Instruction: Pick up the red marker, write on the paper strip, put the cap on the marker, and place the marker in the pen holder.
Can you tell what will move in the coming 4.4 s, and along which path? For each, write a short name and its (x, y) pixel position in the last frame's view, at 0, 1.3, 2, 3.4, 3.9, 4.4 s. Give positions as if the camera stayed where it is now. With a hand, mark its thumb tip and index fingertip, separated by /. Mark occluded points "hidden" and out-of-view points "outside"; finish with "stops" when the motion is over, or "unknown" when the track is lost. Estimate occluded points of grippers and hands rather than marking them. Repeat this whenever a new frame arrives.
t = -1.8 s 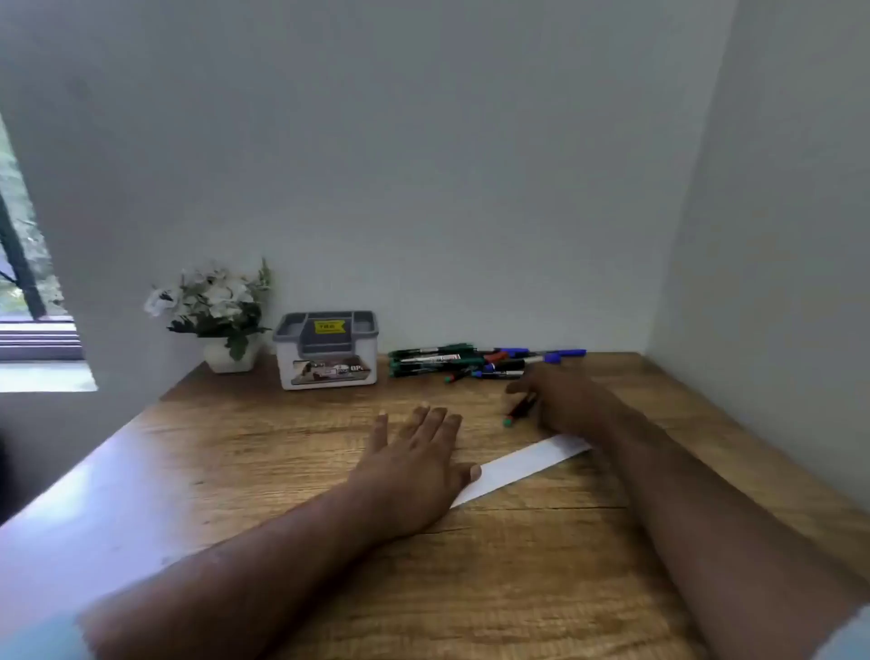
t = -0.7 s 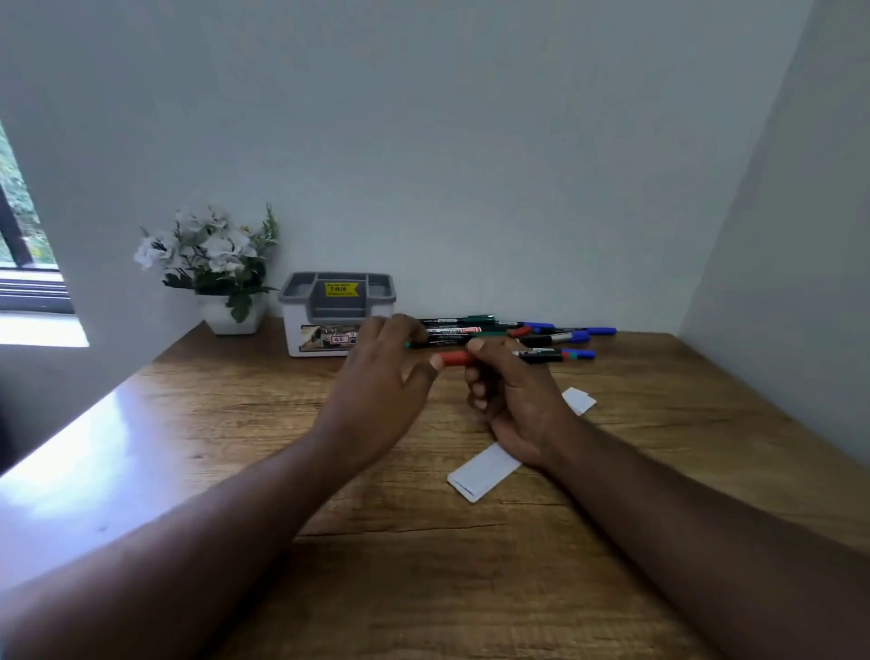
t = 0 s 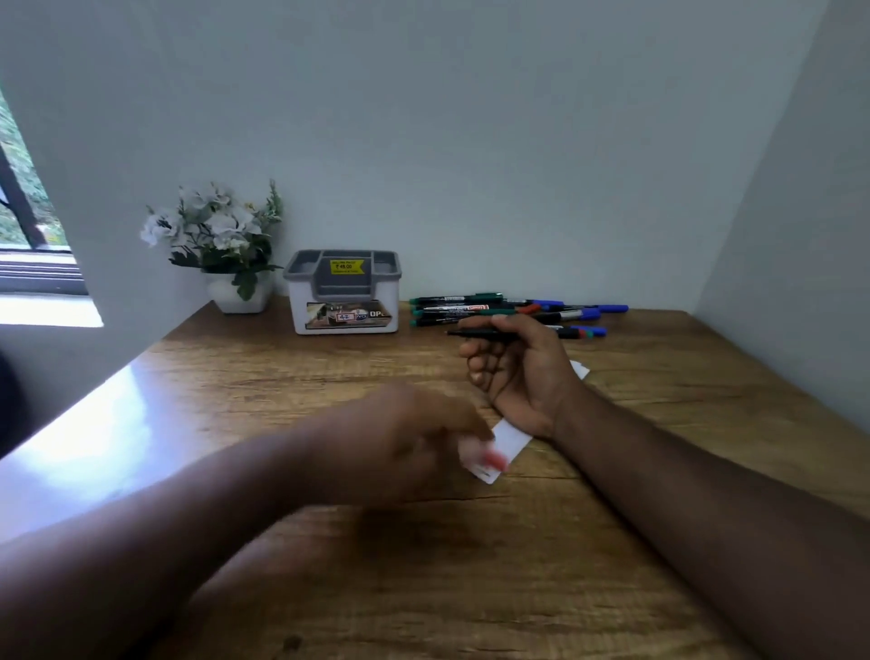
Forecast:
red marker with black barrel: (523, 333) (550, 390) (548, 388) (544, 388) (547, 374) (514, 361)
red marker cap: (492, 460) (487, 541) (487, 540) (488, 539) (491, 534) (490, 518)
left hand: (485, 446)/(486, 444) (493, 518)/(518, 474) (496, 513)/(532, 461) (494, 504)/(516, 478) (489, 509)/(517, 477) (485, 494)/(487, 501)
right hand: (487, 320)/(455, 325) (491, 423)/(489, 434) (488, 420)/(489, 434) (479, 425)/(484, 444) (490, 405)/(495, 424) (463, 382)/(451, 371)

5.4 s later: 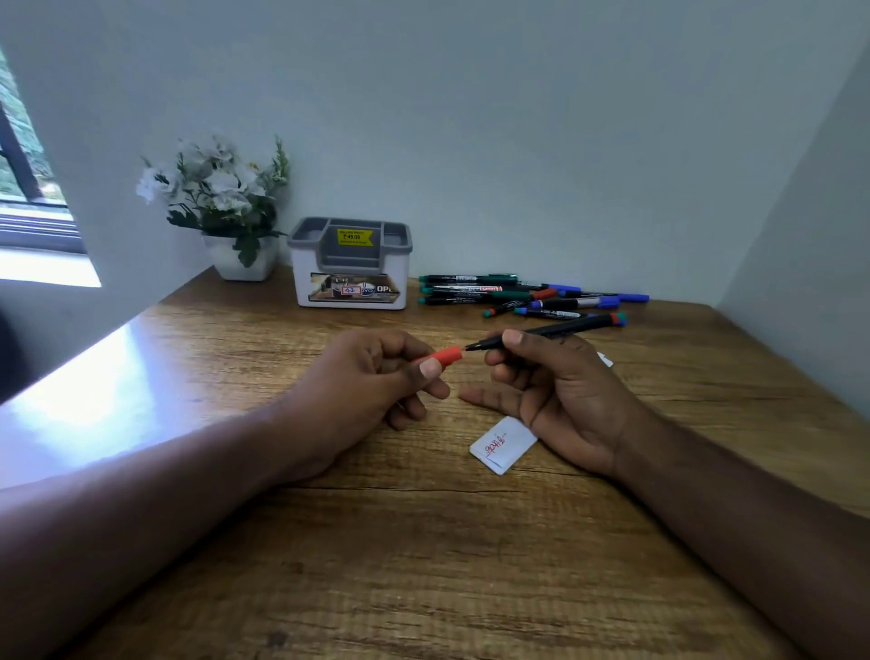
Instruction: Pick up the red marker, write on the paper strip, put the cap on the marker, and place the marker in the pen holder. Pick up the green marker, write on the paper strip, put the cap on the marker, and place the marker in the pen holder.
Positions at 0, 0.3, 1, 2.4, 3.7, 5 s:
red marker with black barrel: (548, 332) (536, 343) (522, 342) (390, 220) (398, 236) (398, 236)
red marker cap: (444, 358) (456, 362) (458, 347) (396, 208) (398, 232) (398, 232)
green marker with black barrel: (474, 290) (474, 290) (474, 290) hidden (570, 337) (573, 361)
green marker cap: (514, 294) (514, 294) (514, 294) hidden (492, 358) (485, 483)
left hand: (436, 362)/(448, 362) (449, 368)/(457, 370) (448, 353)/(460, 353) (365, 280)/(364, 277) (501, 358)/(492, 354) (491, 480)/(496, 465)
right hand: (499, 340)/(478, 345) (476, 365)/(457, 356) (496, 299)/(439, 331) (385, 209)/(395, 169) (513, 325)/(504, 346) (517, 405)/(510, 411)

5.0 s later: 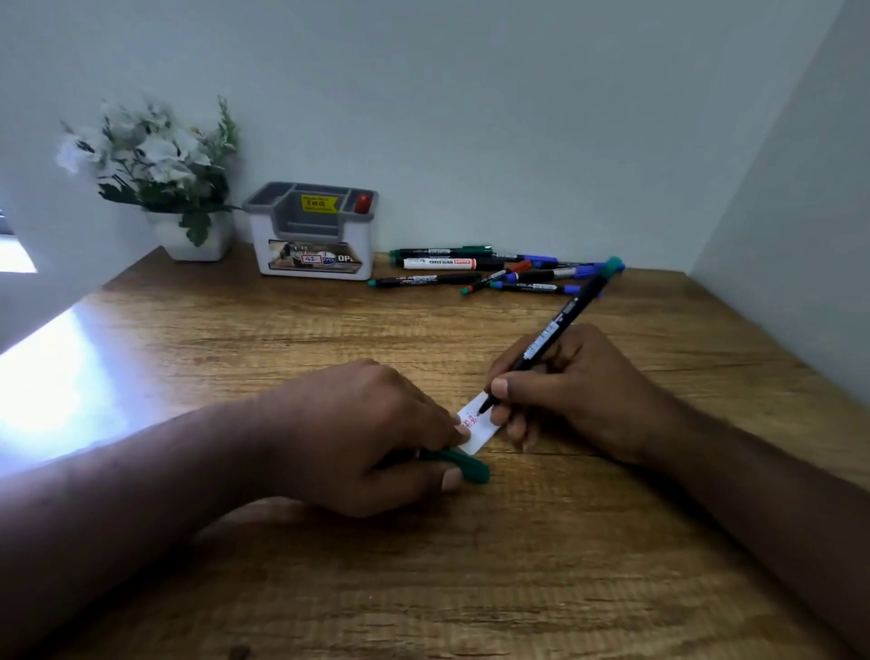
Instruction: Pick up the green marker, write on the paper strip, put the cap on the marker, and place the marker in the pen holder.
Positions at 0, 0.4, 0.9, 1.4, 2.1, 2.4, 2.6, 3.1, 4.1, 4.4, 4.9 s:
green marker with black barrel: (549, 336) (545, 349) (545, 351) (543, 348) (543, 341) (539, 338) (541, 343) (543, 337) (505, 288) (493, 289) (487, 291)
green marker cap: (462, 464) (448, 461) (449, 462) (451, 461) (452, 459) (452, 460) (452, 459) (453, 456) (375, 290) (388, 304) (390, 303)
left hand: (465, 468)/(471, 448) (446, 461)/(460, 467) (448, 462)/(454, 460) (447, 458)/(454, 451) (453, 459)/(443, 451) (450, 461)/(444, 452) (453, 461)/(439, 452) (449, 454)/(442, 451) (352, 285)/(368, 323) (368, 298)/(377, 336) (370, 295)/(383, 331)
right hand: (492, 385)/(484, 392) (480, 403)/(478, 416) (478, 408)/(474, 420) (483, 403)/(479, 418) (486, 398)/(485, 412) (485, 398)/(481, 409) (480, 404)/(477, 417) (482, 394)/(480, 407) (465, 265)/(436, 286) (454, 268)/(423, 286) (448, 271)/(418, 290)

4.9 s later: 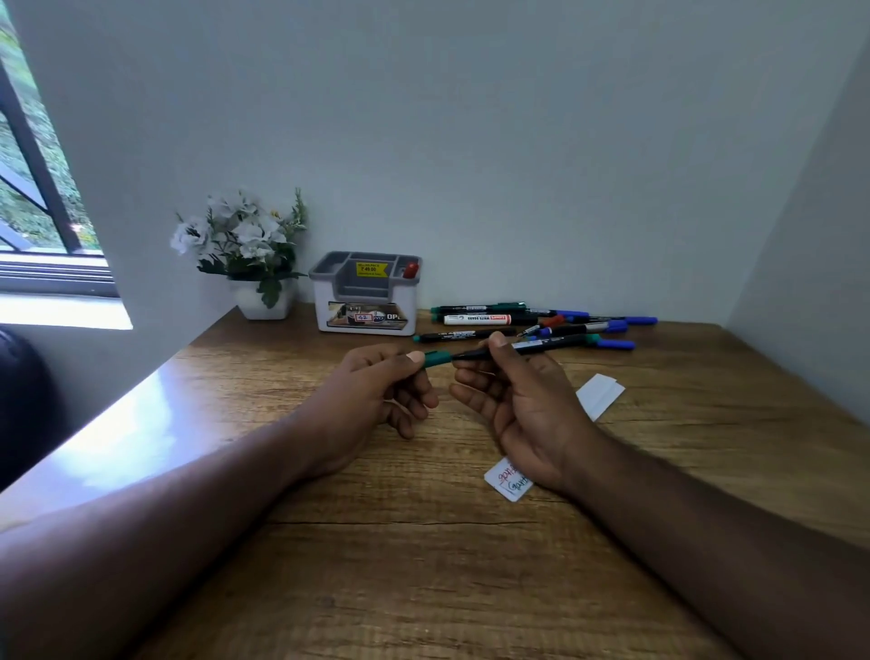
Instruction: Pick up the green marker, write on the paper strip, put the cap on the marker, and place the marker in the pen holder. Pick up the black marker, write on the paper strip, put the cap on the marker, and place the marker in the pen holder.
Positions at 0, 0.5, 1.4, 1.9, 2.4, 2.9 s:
green marker with black barrel: (523, 347) (503, 352) (452, 222) (409, 264) stops
green marker cap: (435, 358) (440, 366) (483, 186) (410, 260) stops
black marker with green end: (464, 335) (464, 335) (464, 335) (464, 335) (463, 339) (590, 346)
slim black marker cap: (499, 332) (499, 332) (499, 332) (507, 339) (518, 348) (531, 359)
left hand: (420, 353)/(431, 385) (436, 365)/(440, 394) (391, 321)/(395, 316) (399, 318)/(404, 316) (405, 318)/(411, 322) (520, 362)/(521, 367)
right hand: (489, 332)/(461, 348) (452, 349)/(431, 355) (459, 209)/(481, 129) (428, 263)/(412, 227) (465, 336)/(456, 329) (559, 340)/(530, 341)

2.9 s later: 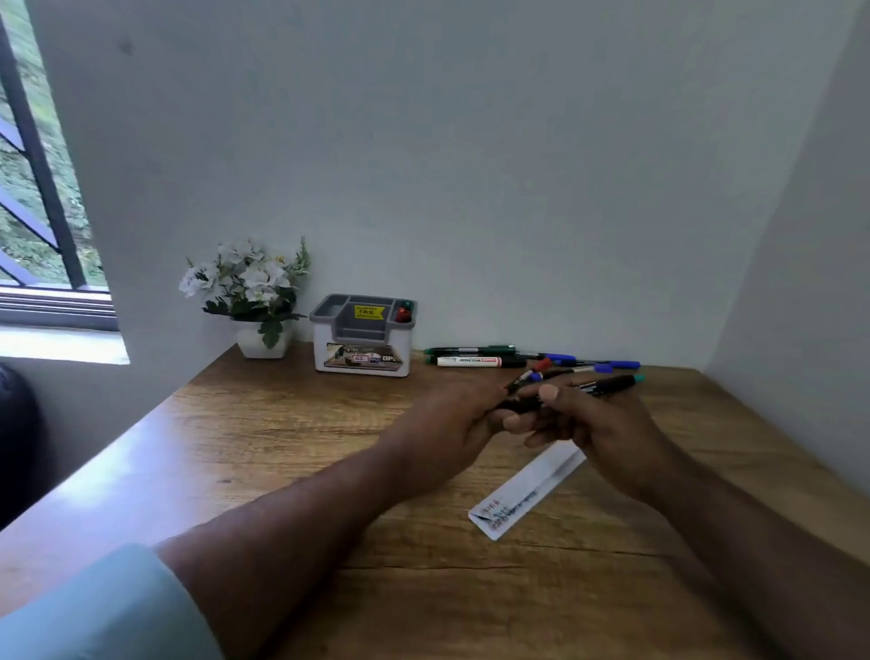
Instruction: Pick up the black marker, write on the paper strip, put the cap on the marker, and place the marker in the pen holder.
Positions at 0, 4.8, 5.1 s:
black marker with green end: (574, 393) (569, 415) (563, 368)
slim black marker cap: (519, 404) hidden (538, 550)
right hand: (544, 388)/(518, 388) (527, 442)/(526, 452) (519, 374)/(507, 389)

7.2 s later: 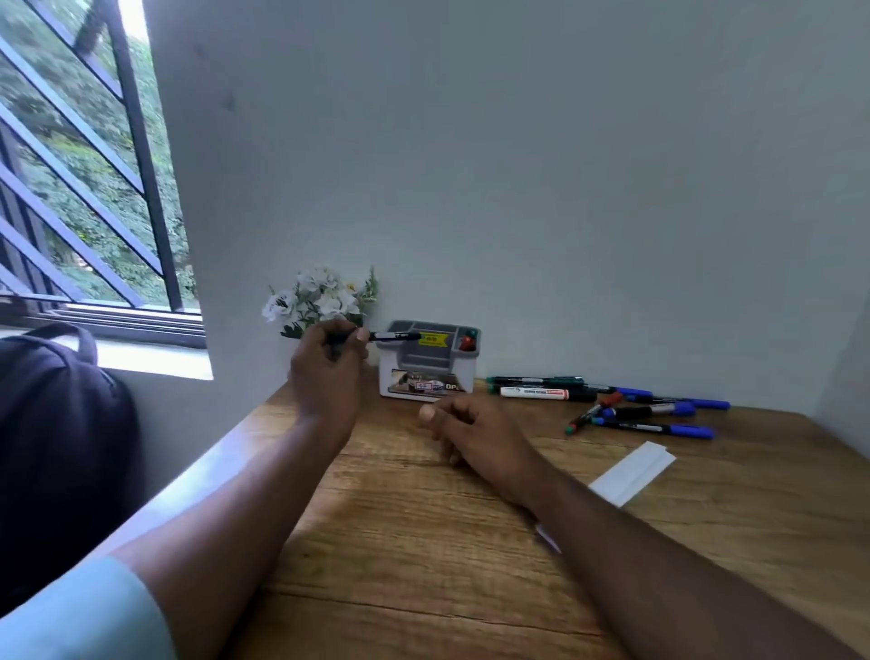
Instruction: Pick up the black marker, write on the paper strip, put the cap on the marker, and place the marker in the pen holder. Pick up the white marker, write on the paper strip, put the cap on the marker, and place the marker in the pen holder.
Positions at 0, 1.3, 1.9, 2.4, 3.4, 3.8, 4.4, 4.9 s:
slim black marker cap: (340, 337) (381, 335) stops
white whiteboard marker: (538, 393) (520, 397) (519, 373) (611, 421) (665, 431) (642, 447) stops
thick black marker cap: (582, 395) hidden hidden (531, 427) hidden hidden hidden hidden
left hand: (365, 329)/(357, 325) (486, 399)/(493, 388) (500, 396)/(486, 356) (536, 389)/(540, 421) (615, 586)/(557, 574) (612, 584)/(546, 574) (614, 590)/(543, 580) (611, 596)/(543, 581)
right hand: (421, 411)/(424, 428) (536, 414)/(526, 386) (490, 371)/(513, 376) (567, 415)/(537, 408) (606, 454)/(615, 469) (589, 473)/(589, 484) (584, 477)/(587, 487) (585, 480)/(590, 490)

